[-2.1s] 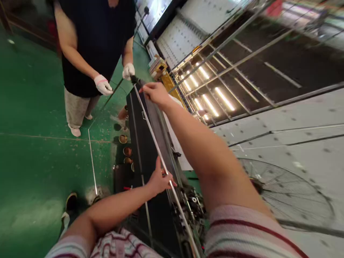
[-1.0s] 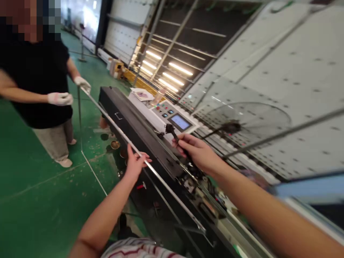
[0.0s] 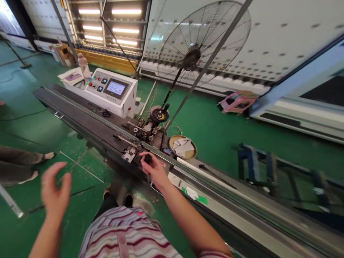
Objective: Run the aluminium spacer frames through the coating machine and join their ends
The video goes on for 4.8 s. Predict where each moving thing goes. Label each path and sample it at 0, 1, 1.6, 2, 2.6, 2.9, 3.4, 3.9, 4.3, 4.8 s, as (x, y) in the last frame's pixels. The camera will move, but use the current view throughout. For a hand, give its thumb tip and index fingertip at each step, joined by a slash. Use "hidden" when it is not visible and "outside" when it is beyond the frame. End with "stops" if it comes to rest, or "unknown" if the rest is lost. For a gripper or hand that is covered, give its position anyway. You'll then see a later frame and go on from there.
black-tipped scraper tool: (147, 158) (114, 144) (99, 119) (85, 129) (86, 127) (92, 123) (102, 124) (111, 125) stops
silver hex key: hidden (104, 108) (104, 108) hidden hidden hidden (140, 120) (147, 129) stops
left hand: (70, 176)/(64, 164) (101, 142)/(109, 142) (94, 122)/(98, 123) (87, 127)/(89, 129) (84, 128)/(86, 129) (89, 123)/(91, 124) (100, 123)/(102, 125) (109, 124)/(110, 126) stops
right hand: (141, 164)/(140, 155) (116, 145)/(120, 149) (101, 115)/(101, 112) (98, 106)/(99, 108) (112, 91)/(113, 90) (116, 92)/(116, 92) (137, 114)/(140, 117) (143, 126)/(144, 127) stops

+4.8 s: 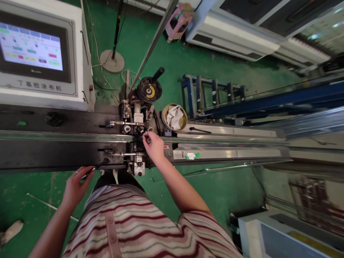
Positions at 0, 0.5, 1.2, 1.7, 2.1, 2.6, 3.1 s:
black-tipped scraper tool: (97, 167) (97, 165) (98, 159) (101, 157) (101, 157) (100, 159) (95, 166)
silver hex key: (146, 134) (145, 135) (152, 133) (149, 139) (137, 136) (123, 132) (108, 128)
left hand: (93, 173)/(94, 169) (93, 171)/(94, 167) (94, 164)/(95, 160) (96, 161)/(98, 157) (97, 162)/(98, 157) (97, 163)/(98, 159) (91, 171)/(94, 167)
right hand: (145, 137)/(143, 137) (146, 136)/(143, 139) (152, 133)/(149, 131) (150, 138)/(148, 136) (145, 141)/(144, 137) (153, 142)/(143, 138) (111, 129)/(108, 128)

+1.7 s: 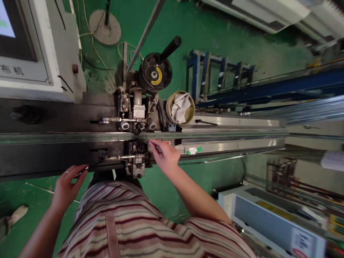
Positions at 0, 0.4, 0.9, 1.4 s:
black-tipped scraper tool: (91, 166) (91, 167) (90, 169) (84, 180)
silver hex key: (150, 143) (136, 141) (116, 138) (94, 135)
left hand: (85, 173)/(87, 167) (86, 173)/(88, 167) (86, 175)/(88, 169) (79, 187)/(83, 179)
right hand: (152, 143)/(150, 141) (146, 148)/(144, 142) (156, 148)/(144, 142) (100, 138)/(95, 135)

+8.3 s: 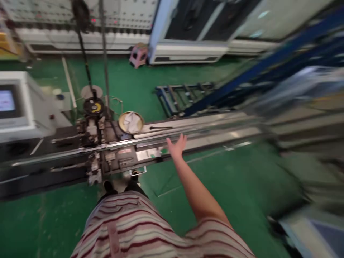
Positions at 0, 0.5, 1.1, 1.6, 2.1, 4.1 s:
aluminium spacer frame: (110, 145) (104, 146) (72, 160) (3, 181) outside (204, 135)
right hand: (168, 138)/(181, 135) (186, 125)/(181, 129) (137, 140)/(135, 144) (90, 153)/(89, 156) (68, 156)/(68, 159) (227, 125)/(245, 125)

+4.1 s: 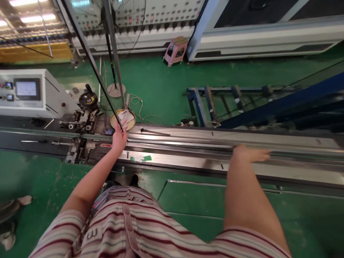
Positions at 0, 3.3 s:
aluminium spacer frame: (180, 145) (2, 136)
left hand: (125, 130)/(116, 117) (23, 141)/(24, 141)
right hand: (236, 142)/(267, 149) (45, 131)/(45, 134)

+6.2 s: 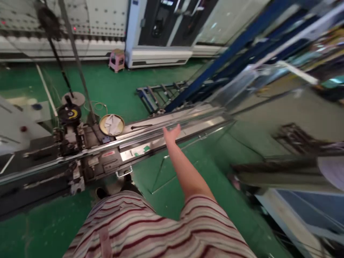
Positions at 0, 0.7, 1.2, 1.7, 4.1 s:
aluminium spacer frame: (102, 148) (74, 163) (25, 189) outside (141, 141)
right hand: (164, 127)/(175, 123) (146, 131)/(144, 136) (107, 148)/(107, 152) (56, 165)/(55, 169) (168, 130)/(170, 131)

